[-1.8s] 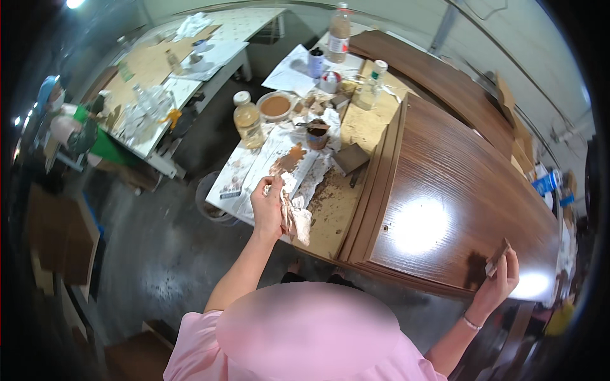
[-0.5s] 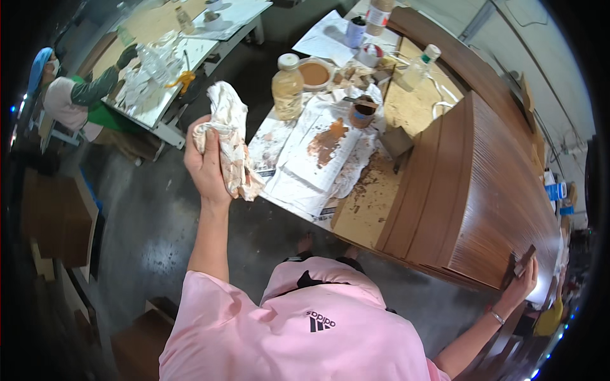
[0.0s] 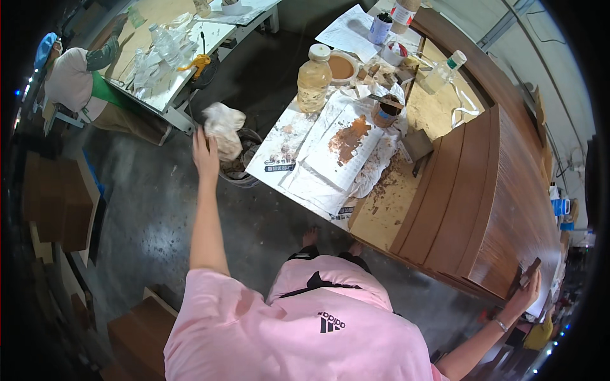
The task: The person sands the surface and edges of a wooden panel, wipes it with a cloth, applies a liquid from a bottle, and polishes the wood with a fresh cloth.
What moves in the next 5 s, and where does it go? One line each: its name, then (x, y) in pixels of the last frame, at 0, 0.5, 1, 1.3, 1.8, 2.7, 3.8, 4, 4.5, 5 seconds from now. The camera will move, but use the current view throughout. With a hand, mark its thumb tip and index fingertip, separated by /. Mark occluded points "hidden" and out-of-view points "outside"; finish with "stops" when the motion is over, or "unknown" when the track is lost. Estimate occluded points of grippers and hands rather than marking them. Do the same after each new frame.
small brown sandpaper piece: (530, 272) (530, 272) (531, 250) (494, 328) (414, 305) hidden hidden hidden hidden hidden
left hand: (215, 135)/(201, 126) (266, 206)/(263, 206) (314, 231)/(310, 230) (379, 279)/(373, 280) (404, 315)/(406, 307) (361, 274)/(355, 270) (433, 253)/(433, 247) (431, 252)/(430, 249) (431, 267)/(431, 266) (420, 276)/(420, 276)
right hand: (534, 274)/(535, 267) (530, 272)/(535, 263) (532, 254)/(529, 249) (493, 334)/(496, 326) (428, 315)/(431, 303) (369, 358)/(369, 357) (285, 346)/(283, 344) (292, 351)/(291, 349) (298, 350)/(296, 348) (430, 276)/(426, 274)

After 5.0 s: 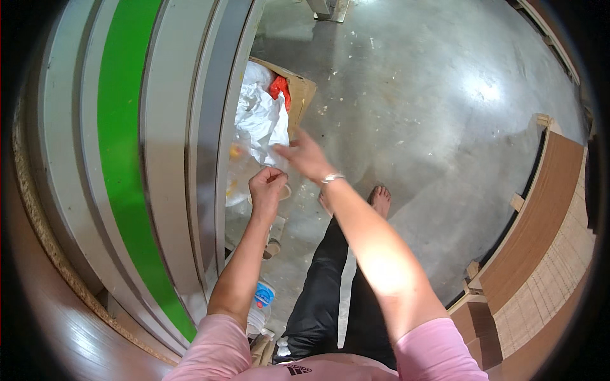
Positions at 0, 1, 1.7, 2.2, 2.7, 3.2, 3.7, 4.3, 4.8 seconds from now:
clean white cloth: (261, 122) (301, 154) (296, 164) (285, 167) (424, 226) (522, 217) (348, 278) (405, 331) outside
crumpled white cloth: hidden hidden hidden (310, 238) (299, 296) (332, 274) hidden hidden hidden
left hand: (284, 176)/(284, 176) (241, 165)/(238, 162) (238, 158)/(235, 153) (297, 254)/(298, 247) (258, 299)/(278, 289) (312, 284)/(314, 268) (264, 139)/(258, 135) (350, 220)/(352, 211) outside
right hand: (280, 148)/(290, 134) (335, 225)/(335, 221) (377, 204)/(367, 202) (343, 198)/(347, 192) (492, 221)/(495, 220) (502, 260)/(507, 238) (417, 312)/(418, 280) (426, 378)/(434, 335) (485, 322)/(486, 305)

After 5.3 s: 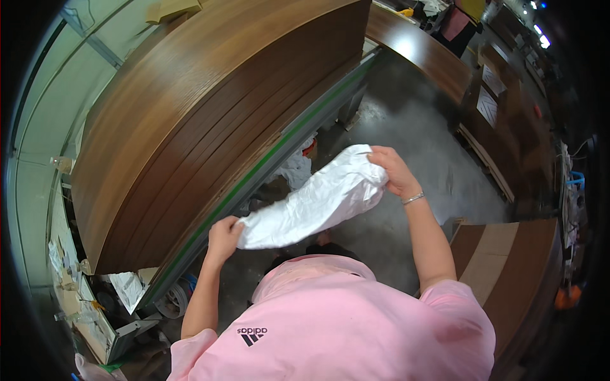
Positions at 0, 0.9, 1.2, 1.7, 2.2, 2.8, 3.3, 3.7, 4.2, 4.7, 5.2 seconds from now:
clean white cloth: (316, 200) (230, 252) (228, 252) (239, 252) (250, 254) (248, 266) (253, 278) (245, 275) (238, 283) (222, 289) (203, 289)
left hand: (247, 221)/(246, 219) (226, 239)/(199, 203) (203, 230)/(207, 230) (211, 249)/(203, 220) (233, 233)/(242, 231) (231, 241)/(236, 249) (228, 242)/(229, 250) (234, 237)/(236, 247) (228, 257)/(233, 260) (170, 282)/(172, 280) (133, 238)/(133, 237)
right hand: (367, 156)/(356, 154) (236, 236)/(238, 233) (240, 250)/(245, 239) (244, 244)/(244, 241) (241, 229)/(252, 236) (237, 252)/(255, 250) (227, 255)/(242, 254) (235, 259)/(239, 258) (235, 272)/(241, 270) (219, 261)/(223, 264) (210, 278)/(212, 279)

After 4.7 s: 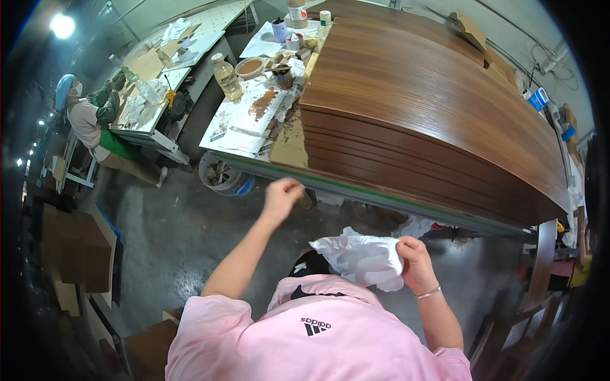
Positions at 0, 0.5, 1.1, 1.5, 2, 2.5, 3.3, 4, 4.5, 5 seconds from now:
clean white cloth: (364, 259) (338, 237) (326, 232) (333, 231) (320, 230) (307, 212) (298, 208) (324, 211) (320, 216) (327, 227)
flat metal blade: hidden hidden (315, 130) (306, 146) (312, 208) (298, 231) (285, 223) (297, 198) (294, 213) (273, 202)
left hand: (301, 188)/(303, 189) (303, 118)/(303, 116) (301, 146)/(303, 141) (299, 153)/(297, 149) (303, 205)/(303, 212) (288, 226)/(288, 229) (279, 216)/(274, 220) (288, 193)/(287, 189) (284, 216)/(287, 209) (257, 199)/(262, 199)
right hand: (397, 245)/(395, 249) (371, 244)/(369, 245) (359, 256)/(355, 254) (359, 243)/(354, 239) (330, 237)/(331, 232) (308, 250)/(306, 240) (290, 237)/(286, 225) (307, 230)/(311, 221) (311, 229)/(312, 226) (345, 240)/(346, 239)

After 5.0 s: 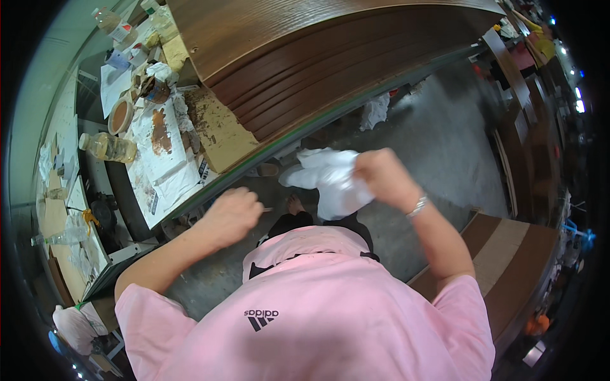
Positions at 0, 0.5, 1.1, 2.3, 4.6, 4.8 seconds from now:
clean white cloth: (332, 179) (353, 169) (339, 192) (462, 209) (530, 182) (542, 213)
flat metal blade: (266, 210) (213, 123) (213, 123) hidden hidden hidden
left hand: (246, 220)/(250, 216) (259, 167)/(264, 157) (335, 177)/(337, 170) (467, 217)/(460, 215) (463, 236)/(469, 209) (472, 242)/(476, 224)
right hand: (359, 174)/(359, 173) (360, 166)/(351, 162) (366, 186)/(359, 169) (469, 220)/(468, 221) unknown

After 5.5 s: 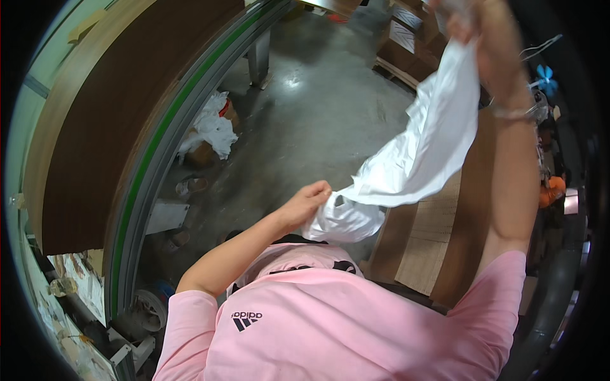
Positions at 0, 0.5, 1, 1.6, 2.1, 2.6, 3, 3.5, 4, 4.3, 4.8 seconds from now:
clean white cloth: (424, 143) (297, 178) (260, 149) (300, 164) (399, 161) (278, 192) (295, 200) (279, 220) (277, 217) (275, 211) (229, 179)
torn white cloth piece: (343, 219) (261, 194) (250, 187) (196, 166) (220, 165) (262, 203) (218, 151) hidden hidden hidden hidden
left hand: (335, 191)/(333, 201) (294, 191)/(289, 205) (248, 177)/(246, 196) (191, 221)/(181, 214) (207, 156)/(209, 169) (264, 201)/(264, 180) (211, 152)/(211, 150) (192, 144)/(191, 147) (201, 149)/(197, 153) (235, 175)/(232, 172) (224, 184)/(226, 176)
right hand: (463, 11)/(451, 14) (312, 166)/(309, 166) (271, 152)/(273, 152) (296, 227)/(313, 201) (393, 181)/(399, 187) (272, 191)/(269, 188) (295, 193)/(295, 195) (286, 222)/(288, 224) (284, 223)/(285, 227) (279, 215)/(278, 218) (250, 196)/(249, 186)

